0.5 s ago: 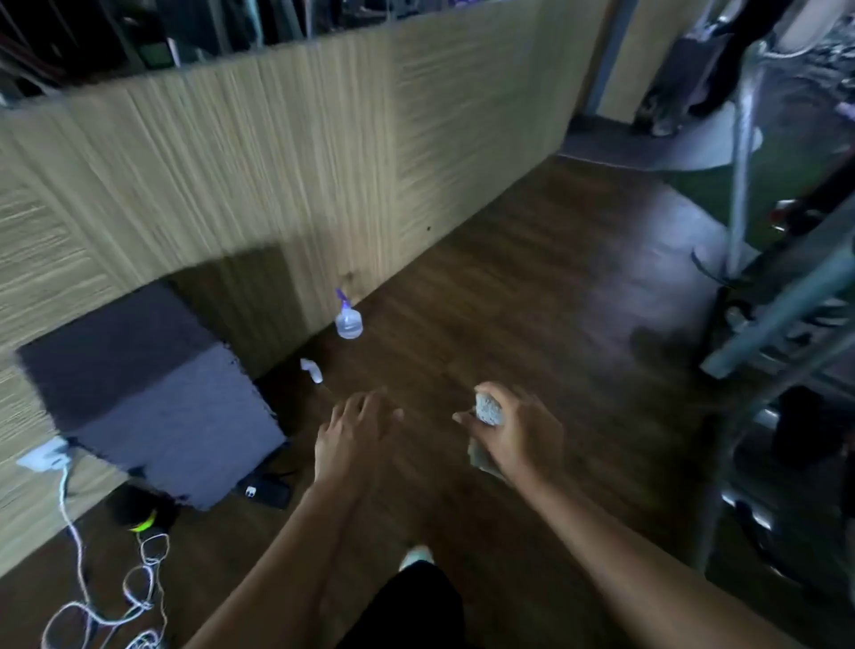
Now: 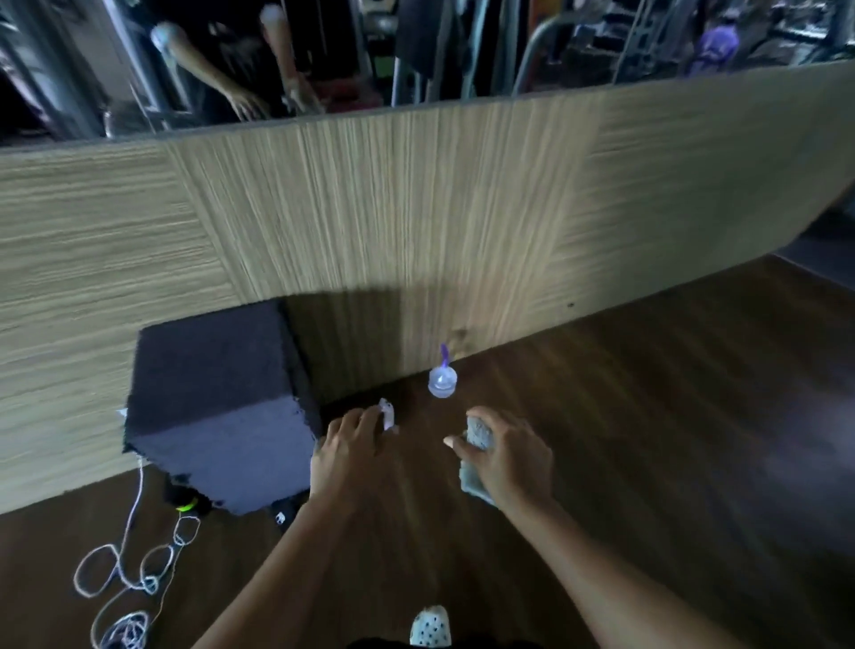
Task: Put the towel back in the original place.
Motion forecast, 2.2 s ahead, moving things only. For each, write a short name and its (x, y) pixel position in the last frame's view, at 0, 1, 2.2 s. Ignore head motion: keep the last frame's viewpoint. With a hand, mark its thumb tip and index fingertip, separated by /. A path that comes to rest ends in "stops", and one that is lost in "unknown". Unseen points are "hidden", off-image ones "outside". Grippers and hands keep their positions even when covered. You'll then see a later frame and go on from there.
small light grey towel: (476, 458) (249, 307) (178, 354)
left hand: (393, 422)/(380, 403) (189, 332)/(166, 340) (132, 374)/(105, 391)
right hand: (446, 436)/(469, 412) (227, 314)/(225, 294) (163, 366)/(146, 371)

